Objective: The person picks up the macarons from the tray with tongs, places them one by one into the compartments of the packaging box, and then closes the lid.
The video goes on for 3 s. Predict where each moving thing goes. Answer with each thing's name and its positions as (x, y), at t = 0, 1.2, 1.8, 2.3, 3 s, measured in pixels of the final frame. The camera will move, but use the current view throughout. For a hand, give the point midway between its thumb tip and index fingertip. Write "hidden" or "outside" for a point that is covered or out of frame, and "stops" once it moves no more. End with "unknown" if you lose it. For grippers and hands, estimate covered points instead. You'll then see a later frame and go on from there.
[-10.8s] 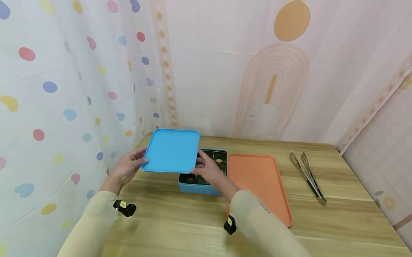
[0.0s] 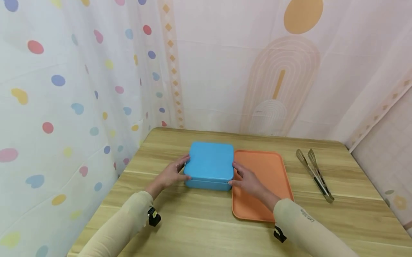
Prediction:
left hand: (182, 166) (181, 162) (180, 159) (184, 153) (184, 153)
right hand: (221, 169) (220, 166) (221, 163) (219, 154) (219, 154)

